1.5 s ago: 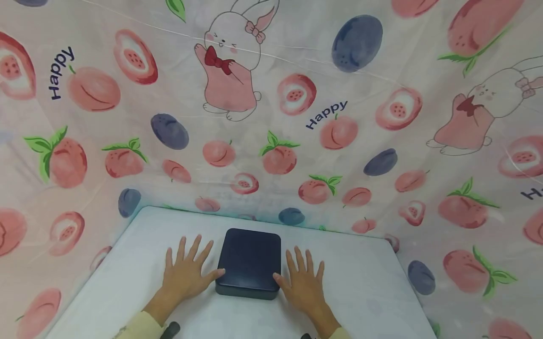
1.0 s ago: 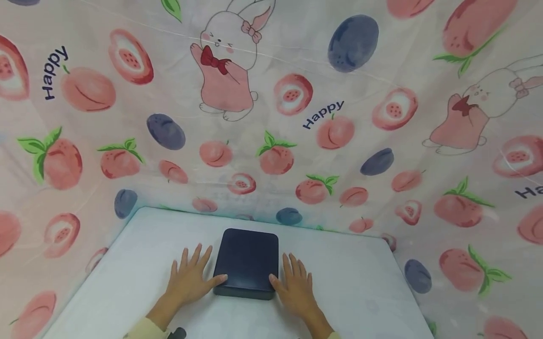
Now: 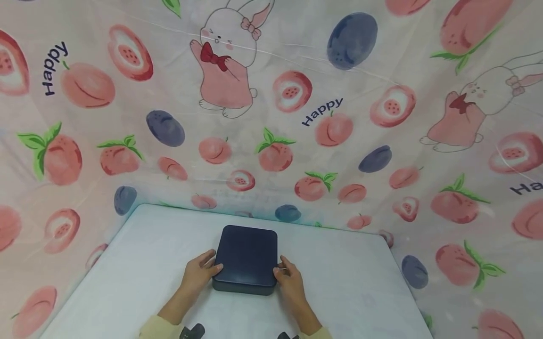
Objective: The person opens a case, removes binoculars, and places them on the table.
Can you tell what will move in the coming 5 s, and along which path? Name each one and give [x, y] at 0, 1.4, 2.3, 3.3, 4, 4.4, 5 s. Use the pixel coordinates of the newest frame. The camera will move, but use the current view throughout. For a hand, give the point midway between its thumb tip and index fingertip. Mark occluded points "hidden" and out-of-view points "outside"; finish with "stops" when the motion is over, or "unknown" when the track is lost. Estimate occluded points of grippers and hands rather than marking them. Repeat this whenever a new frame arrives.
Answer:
dark blue square case lid: [246, 255] [246, 255] [247, 251] [245, 247] [235, 238] [224, 234] [206, 230]
left hand: [219, 257] [219, 259] [221, 255] [217, 251] [206, 242] [194, 237] [175, 234]
right hand: [280, 261] [276, 266] [278, 263] [277, 256] [267, 250] [257, 245] [239, 241]

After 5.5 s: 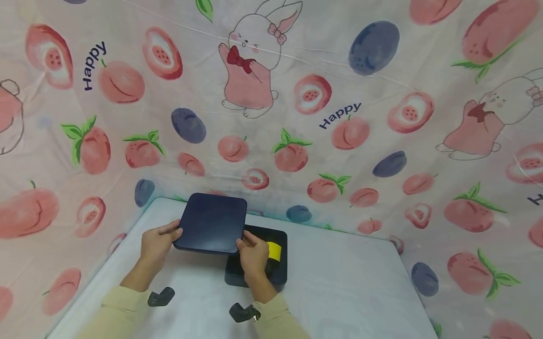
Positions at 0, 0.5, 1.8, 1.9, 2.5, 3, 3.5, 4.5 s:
dark blue square case lid: [212, 223] [202, 223] [181, 239] [180, 239] [177, 247] stops
left hand: [182, 225] [171, 226] [148, 239] [148, 240] [148, 249] [148, 250] [166, 228] [233, 240]
right hand: [243, 235] [232, 234] [209, 251] [208, 251] [205, 257] [204, 259] [226, 231] [271, 232]

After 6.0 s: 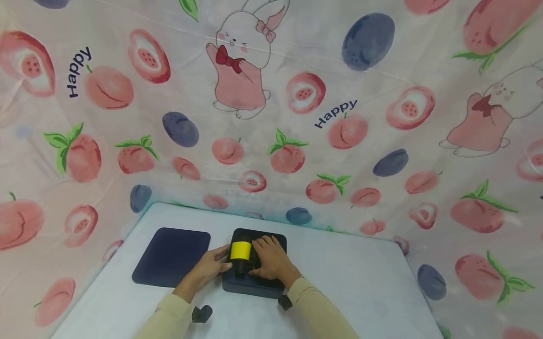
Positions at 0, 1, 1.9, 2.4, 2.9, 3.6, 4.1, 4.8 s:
yellow and black binoculars: [254, 255] [259, 250] [273, 249] [283, 249] [291, 250] [305, 251] [312, 253] [320, 253]
right hand: [252, 256] [259, 251] [272, 249] [281, 249] [291, 250] [304, 252] [310, 254] [319, 255]

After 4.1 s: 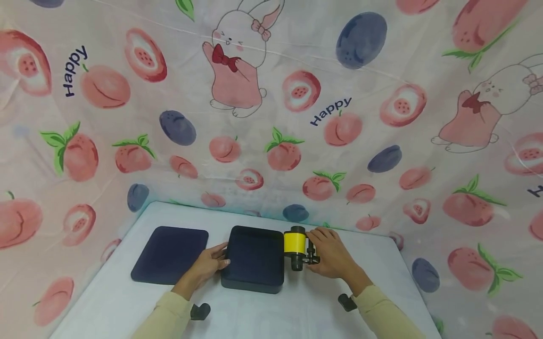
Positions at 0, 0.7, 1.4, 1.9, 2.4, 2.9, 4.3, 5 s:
yellow and black binoculars: [309, 249] [317, 249] [325, 249] [328, 249] [333, 249] [334, 249] [330, 258] [329, 261]
right hand: [307, 250] [316, 250] [324, 250] [327, 250] [330, 250] [333, 250] [329, 258] [328, 261]

